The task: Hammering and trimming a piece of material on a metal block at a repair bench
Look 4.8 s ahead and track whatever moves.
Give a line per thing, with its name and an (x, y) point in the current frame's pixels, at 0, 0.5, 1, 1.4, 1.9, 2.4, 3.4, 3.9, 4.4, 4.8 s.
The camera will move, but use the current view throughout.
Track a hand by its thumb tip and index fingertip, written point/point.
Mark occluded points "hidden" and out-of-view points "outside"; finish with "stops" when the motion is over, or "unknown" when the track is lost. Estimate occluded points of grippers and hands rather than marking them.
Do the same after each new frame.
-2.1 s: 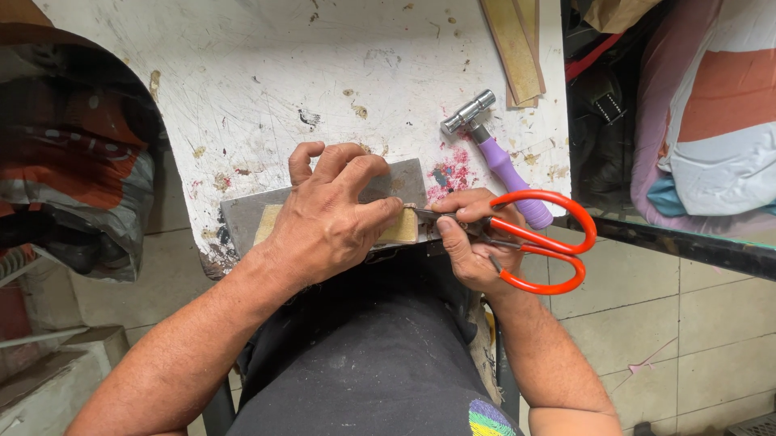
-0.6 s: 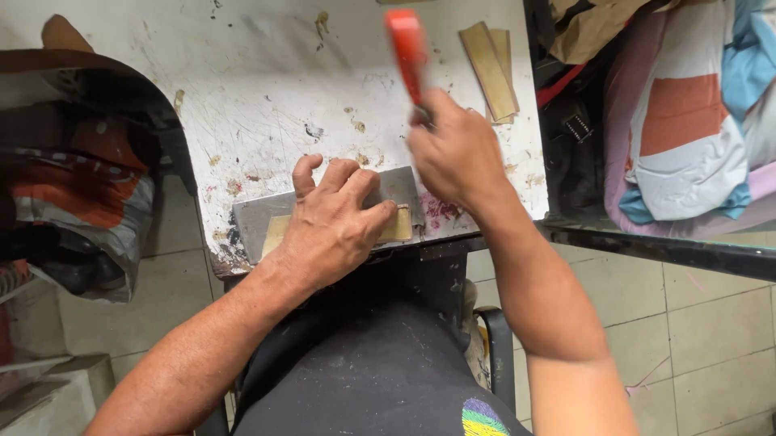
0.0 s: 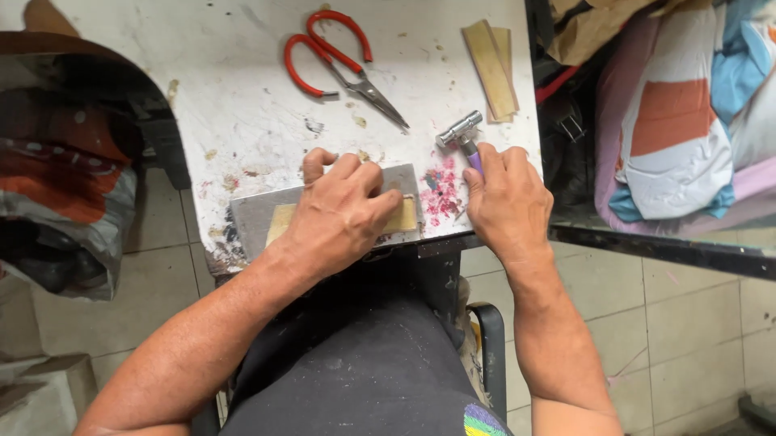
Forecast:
small hammer with purple handle: (474, 157) (462, 231) (458, 224) (461, 215) (455, 211) (449, 217) (439, 216) (446, 216) (432, 219) (415, 223)
left hand: (390, 200)/(386, 205) (395, 201)/(391, 203) (398, 200)/(390, 202) (396, 201)/(390, 203) (398, 200)/(392, 199) (388, 198)/(384, 208) (374, 208)/(379, 205) (359, 213)/(365, 209) (339, 216)/(351, 217) (321, 220)/(332, 223)
right hand: (467, 170)/(482, 146) (468, 240)/(459, 212) (462, 236)/(448, 206) (467, 227)/(454, 196) (469, 222)/(453, 192) (456, 229)/(438, 196) (453, 229)/(431, 202) (448, 229)/(430, 196) (440, 235)/(418, 203) (433, 238)/(406, 206)

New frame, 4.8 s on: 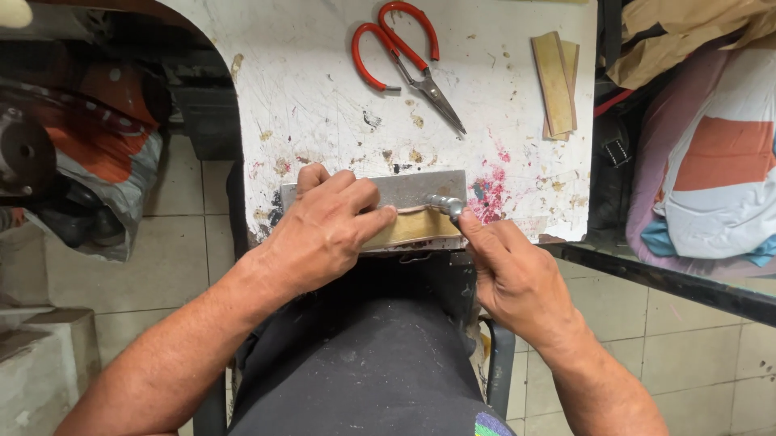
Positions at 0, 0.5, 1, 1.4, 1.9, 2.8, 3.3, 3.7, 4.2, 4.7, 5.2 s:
small hammer with purple handle: (472, 234) (486, 231) (470, 237) (460, 236) (445, 239) (414, 242) (396, 248) (469, 234) (490, 230) (532, 232) (518, 220)
tan leather strip with folded edges: (389, 229) (404, 223) (421, 223) (417, 225) (415, 229) (411, 230) (412, 228) (405, 224) (389, 221) (394, 213) (386, 223)
left hand: (377, 219)/(384, 222) (409, 207)/(416, 216) (393, 210)/(402, 217) (383, 221)/(383, 221) (365, 226)/(363, 230) (351, 239)/(353, 231) (360, 240)/(337, 204) (350, 231)/(332, 204) (313, 222)/(322, 212) (422, 254)/(430, 223) (418, 239)/(420, 233)
right hand: (479, 249)/(459, 214) (488, 245)/(476, 213) (473, 250)/(455, 223) (463, 252)/(447, 225) (452, 254)/(433, 226) (427, 257)/(403, 228) (413, 262)/(390, 234) (472, 245)/(457, 221) (489, 243)/(480, 213) (515, 246)/(516, 211) (511, 232)/(510, 199)

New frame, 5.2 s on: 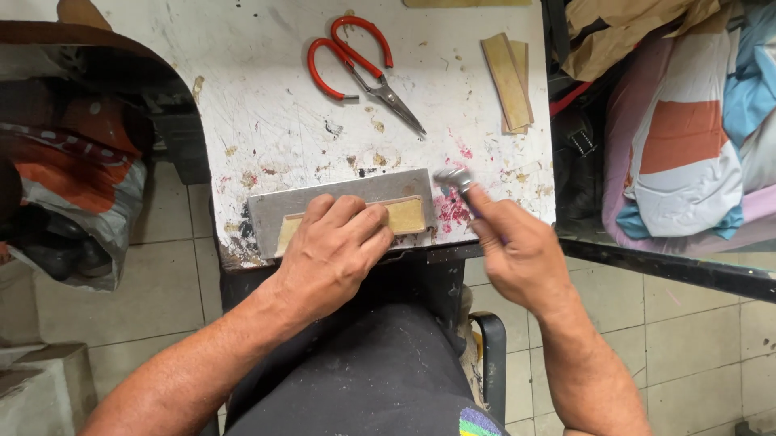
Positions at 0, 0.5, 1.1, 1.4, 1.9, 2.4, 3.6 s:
small hammer with purple handle: (478, 210) (478, 236) (450, 227) (453, 243) (436, 251) (450, 248) (501, 190)
tan leather strip with folded edges: (352, 224) (329, 211) (330, 212) (329, 212) (328, 214) (329, 209) (383, 164)
left hand: (383, 237)/(387, 231) (375, 205)/(376, 203) (379, 209)/(371, 203) (377, 212)/(374, 202) (361, 207)/(361, 209) (347, 208)/(339, 219) (354, 204)/(357, 155)
right hand: (475, 223)/(471, 190) (485, 251)/(482, 214) (458, 248)/(443, 226) (466, 266)/(452, 246) (451, 270)/(430, 249) (465, 270)/(444, 251) (396, 137)/(406, 105)

